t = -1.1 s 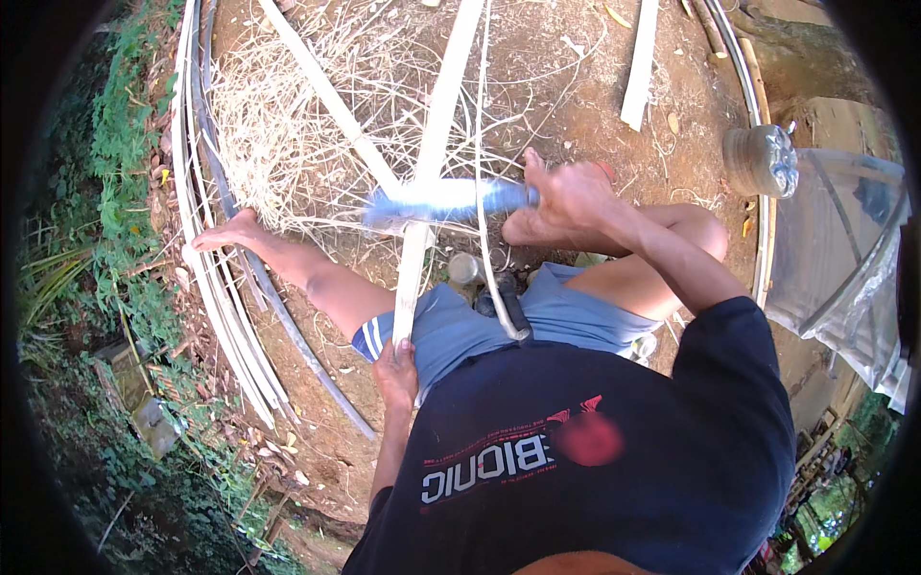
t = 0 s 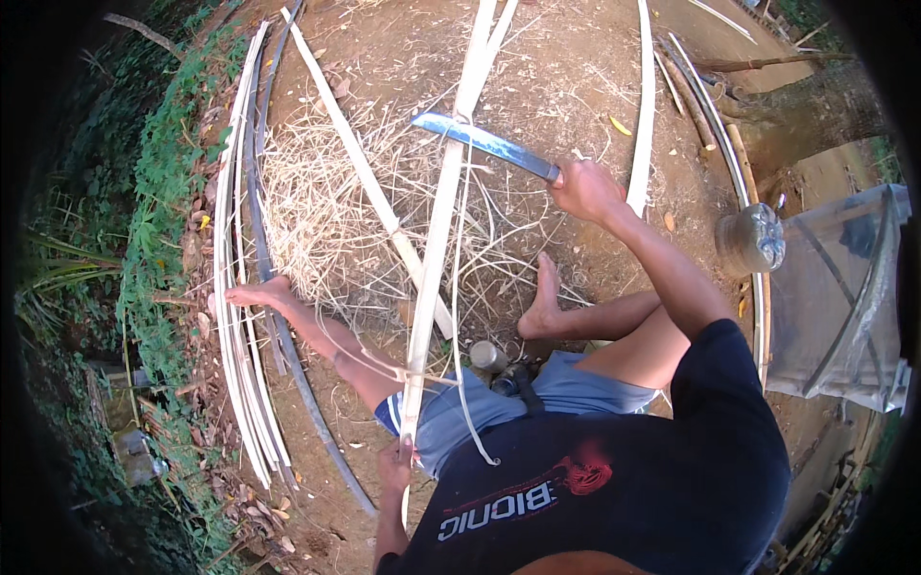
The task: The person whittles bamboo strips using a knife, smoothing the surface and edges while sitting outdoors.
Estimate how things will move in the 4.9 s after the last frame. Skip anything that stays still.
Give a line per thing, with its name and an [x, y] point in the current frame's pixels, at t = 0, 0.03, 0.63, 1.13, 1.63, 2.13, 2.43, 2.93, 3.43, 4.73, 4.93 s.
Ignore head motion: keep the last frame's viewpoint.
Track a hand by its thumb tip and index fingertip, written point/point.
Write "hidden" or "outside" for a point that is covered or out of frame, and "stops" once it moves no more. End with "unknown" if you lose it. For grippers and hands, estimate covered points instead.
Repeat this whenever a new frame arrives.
long steel knife: [504, 149] [504, 151] [468, 286] [501, 123] [509, 108] [474, 112] [480, 151] [478, 156] [474, 235] [484, 161] [495, 117]
wide bamboo strip with dark outer skin: [436, 252] [435, 253] [439, 236] [447, 244] [442, 246] [414, 231] [428, 238] [429, 248] [428, 280] [426, 238] [432, 240]
left hand: [402, 436]/[407, 447] [400, 436]/[403, 447] [420, 330]/[431, 345] [425, 349]/[433, 359] [418, 379]/[425, 388] [395, 345]/[403, 357] [409, 340]/[417, 352] [413, 351]/[422, 362] [413, 379]/[421, 392] [406, 343]/[413, 346] [415, 356]/[421, 362]
right hand: [558, 183]/[565, 181] [557, 184]/[563, 180] [535, 236]/[547, 231] [558, 162]/[563, 161] [565, 149]/[570, 155] [531, 153]/[536, 164] [538, 200]/[542, 191] [544, 182]/[547, 185] [542, 218]/[548, 211] [545, 191]/[552, 186] [550, 151]/[556, 157]

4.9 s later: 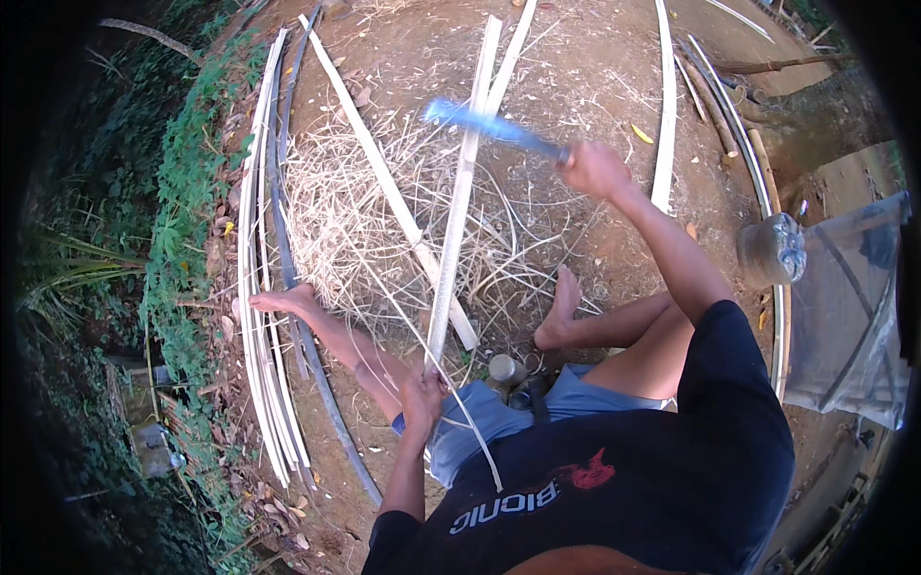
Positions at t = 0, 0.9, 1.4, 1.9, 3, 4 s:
long steel knife: [511, 134] [594, 62] [516, 252] [481, 272] stops
wide bamboo strip with dark outer skin: [450, 256] [438, 266] [416, 285] [420, 321] [430, 325] [427, 331]
long thin bamboo shaving: [429, 354] [429, 354] [429, 354] [429, 354] [462, 397] hidden
left hand: [433, 370]/[439, 376] [420, 385]/[419, 387] [417, 339]/[396, 326] [427, 341]/[403, 326] [462, 360]/[449, 346] [280, 343]/[266, 325]
right hand: [567, 167]/[574, 173] [597, 98]/[602, 109] [514, 274]/[528, 275] [425, 242]/[413, 262] [433, 249]/[420, 275] [432, 254]/[420, 266]

